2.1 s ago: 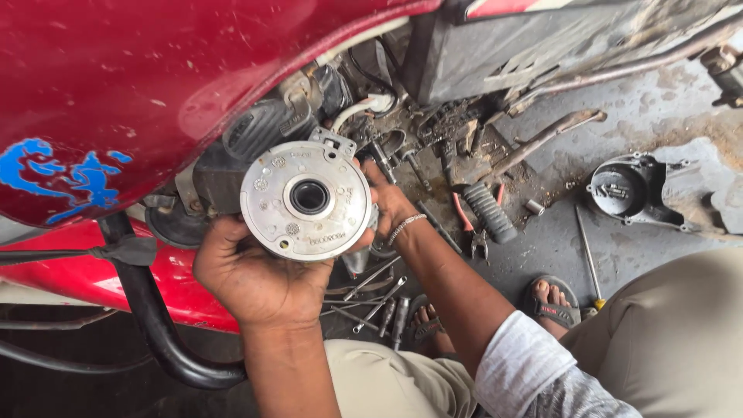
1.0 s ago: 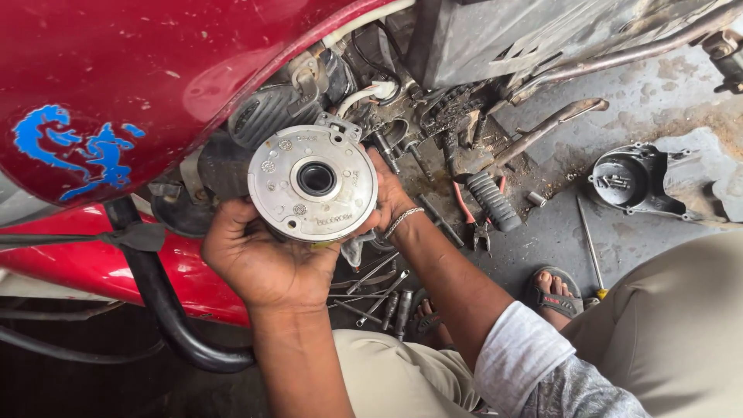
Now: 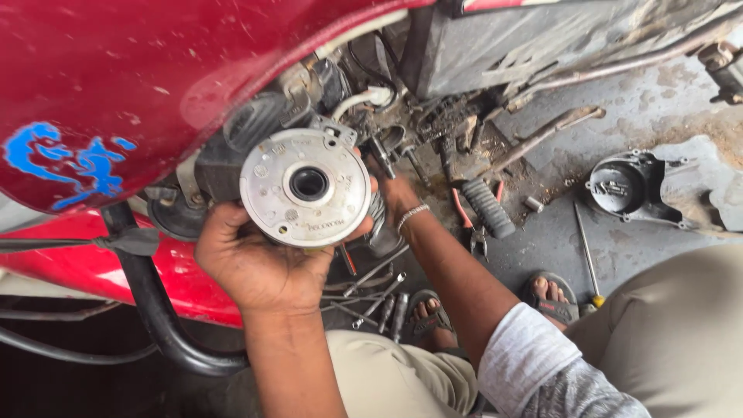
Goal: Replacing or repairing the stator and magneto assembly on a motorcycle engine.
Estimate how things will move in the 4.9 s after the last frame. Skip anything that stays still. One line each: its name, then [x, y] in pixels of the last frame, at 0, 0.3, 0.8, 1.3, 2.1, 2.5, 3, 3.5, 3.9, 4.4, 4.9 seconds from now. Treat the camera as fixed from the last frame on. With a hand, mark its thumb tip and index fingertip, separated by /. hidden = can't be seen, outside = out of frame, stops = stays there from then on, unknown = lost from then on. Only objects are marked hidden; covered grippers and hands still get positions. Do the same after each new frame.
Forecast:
round stator plate with copper coils: [305, 188] [306, 193] [304, 191] [297, 193] [333, 177] [311, 201] [440, 190] [437, 201] [466, 188] [491, 198] [497, 195]
dirty grey-white rag: [380, 226] [380, 229] [374, 250] [390, 252] hidden hidden [588, 356] [569, 330] [548, 300] [562, 276] [573, 276]
left hand: [234, 205]/[269, 155] [233, 209]/[274, 156] [232, 210]/[270, 161] [223, 205]/[272, 157] [260, 196]/[294, 153] [247, 225]/[294, 163] [392, 196]/[406, 152] [424, 195]/[414, 165] [486, 186]/[435, 167] [487, 199]/[474, 172] [485, 193]/[473, 174]
right hand: [369, 158]/[371, 179] [371, 165]/[383, 174] [393, 205]/[392, 204] [410, 213]/[404, 184] [374, 176]/[373, 165] [419, 255]/[423, 247] [524, 218]/[524, 198] [519, 215]/[508, 206] [499, 197]/[500, 186] [523, 171]/[525, 168] [522, 189]/[518, 163]

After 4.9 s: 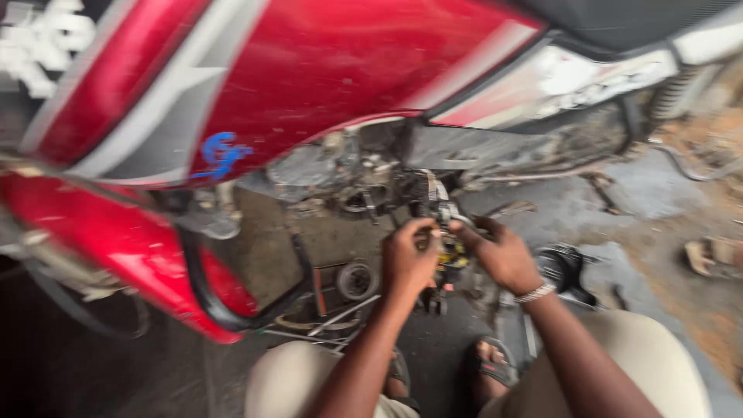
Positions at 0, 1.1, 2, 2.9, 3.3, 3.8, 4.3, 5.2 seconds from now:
dirty grey-white rag: [488, 296] [486, 301] [485, 301] [490, 280] [495, 282] [490, 281] [487, 295] [492, 305]
left hand: [438, 235]/[432, 221] [418, 255]/[421, 252] [425, 253]/[423, 244] [424, 255]/[417, 237] [430, 254]/[419, 237] [446, 250]/[437, 245] [419, 243]/[413, 235] [393, 237]/[362, 195]
right hand: [465, 239]/[466, 222] [447, 231]/[466, 227] [449, 228]/[460, 224] [485, 219]/[480, 213] [478, 221]/[483, 220] [475, 220]/[482, 218] [450, 231]/[470, 215] [439, 236]/[472, 222]

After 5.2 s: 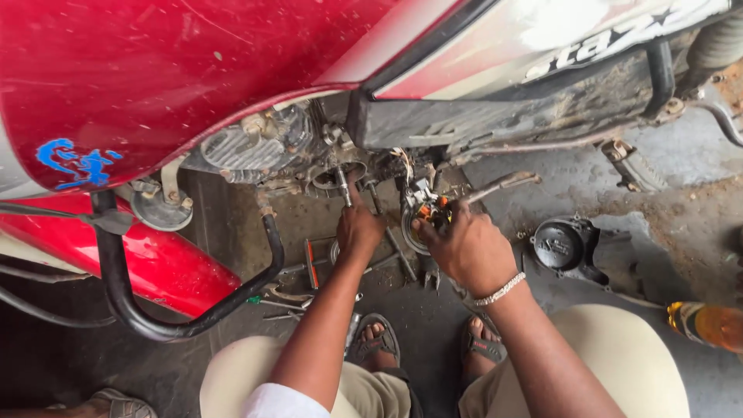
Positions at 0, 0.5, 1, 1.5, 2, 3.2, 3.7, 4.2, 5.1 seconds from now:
round stator plate with copper coils: [428, 218] [425, 217] [436, 215] [437, 218] [434, 211] [422, 206] [410, 201] [413, 192] [423, 197]
dirty grey-white rag: [474, 304] [474, 302] [471, 296] [474, 304] [471, 296] [471, 289] [451, 273] [467, 271] [382, 263]
left hand: [382, 218]/[346, 172] [369, 224]/[352, 197] [353, 234]/[364, 232] [365, 276]/[346, 233] [316, 225]/[320, 183] [402, 219]/[396, 175] [389, 215]/[397, 169] [396, 209]/[394, 166] [366, 235]/[366, 225]
right hand: [416, 225]/[461, 207] [418, 224]/[436, 203] [420, 210]/[469, 195] [416, 220]/[465, 194] [415, 221]/[464, 190] [425, 206]/[439, 198] [415, 203]/[430, 191] [424, 191]/[452, 183] [391, 236]/[384, 225]

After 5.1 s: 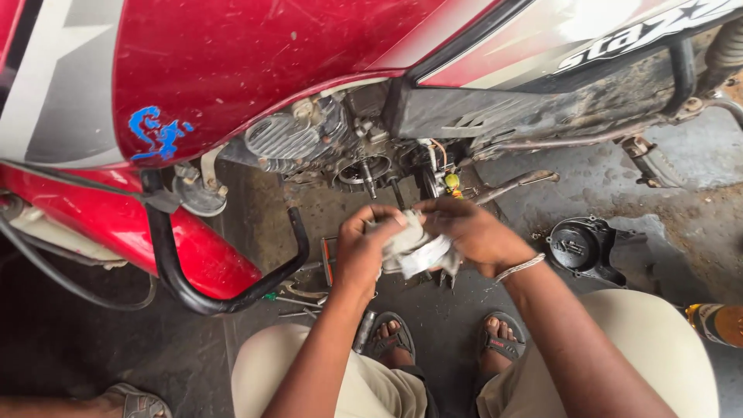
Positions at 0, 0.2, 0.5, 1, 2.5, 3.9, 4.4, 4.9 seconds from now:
dirty grey-white rag: [416, 248] [421, 253] [430, 254] [389, 240] [381, 262] [378, 212] [382, 313] [368, 325]
left hand: [403, 220]/[401, 212] [419, 226]/[413, 212] [413, 217]/[418, 220] [341, 210]/[340, 211] [354, 217]/[339, 215] [372, 225]/[368, 216] [392, 228]/[382, 207] [405, 227]/[378, 195]
right hand: [425, 223]/[416, 213] [420, 228]/[413, 213] [420, 229]/[414, 220] [406, 229]/[422, 233] [393, 268]/[392, 269] [380, 217]/[388, 204] [381, 279]/[375, 280] [366, 288]/[356, 286]

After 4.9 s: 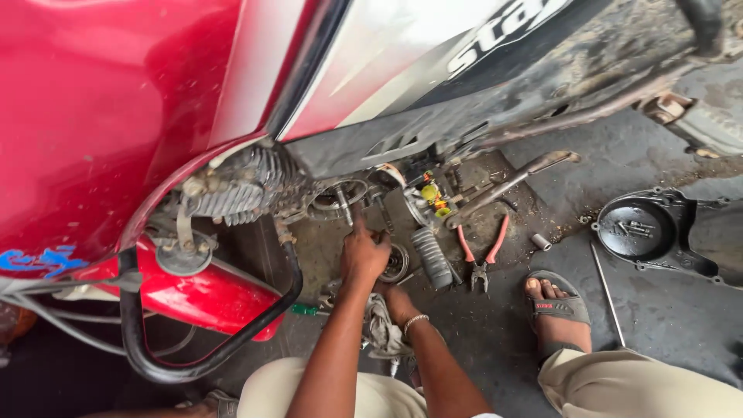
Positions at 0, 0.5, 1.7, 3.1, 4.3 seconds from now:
dirty grey-white rag: [382, 327] [381, 338] [399, 344] [401, 342] [397, 291]
left hand: [386, 234]/[353, 202] [393, 235]/[348, 200] [360, 210]/[351, 202] [359, 212]/[354, 208] [391, 254]/[390, 251]
right hand: [375, 290]/[367, 287] [369, 296]/[364, 300] [372, 292]/[371, 302] [381, 299]/[381, 305] [402, 256]/[395, 258]

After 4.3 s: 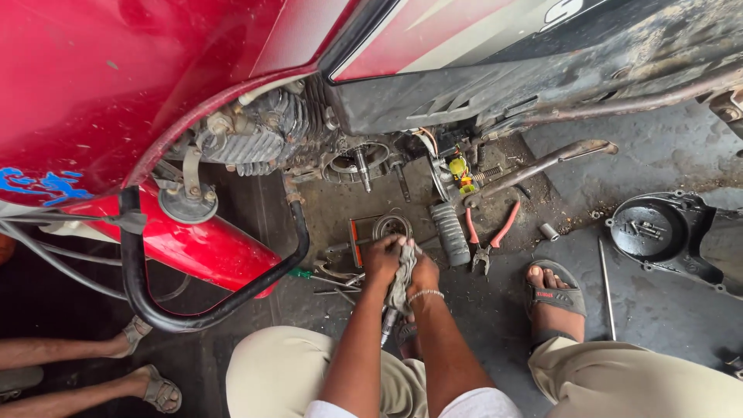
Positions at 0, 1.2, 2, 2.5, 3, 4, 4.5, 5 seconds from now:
dirty grey-white rag: [403, 279] [409, 299] [376, 294] [367, 281] [352, 259] [350, 203] [348, 203] [344, 214]
left hand: [404, 241]/[402, 237] [393, 246]/[395, 253] [372, 245]/[373, 240] [363, 226]/[335, 212] [350, 213]/[349, 208] [346, 213]/[341, 212] [344, 217]/[336, 215] [347, 221]/[335, 215]
right hand: [414, 244]/[406, 245] [434, 264]/[429, 267] [388, 248]/[373, 248] [391, 232]/[385, 226] [360, 227]/[362, 209] [358, 207]/[371, 195] [355, 217]/[364, 184] [352, 225]/[352, 189]

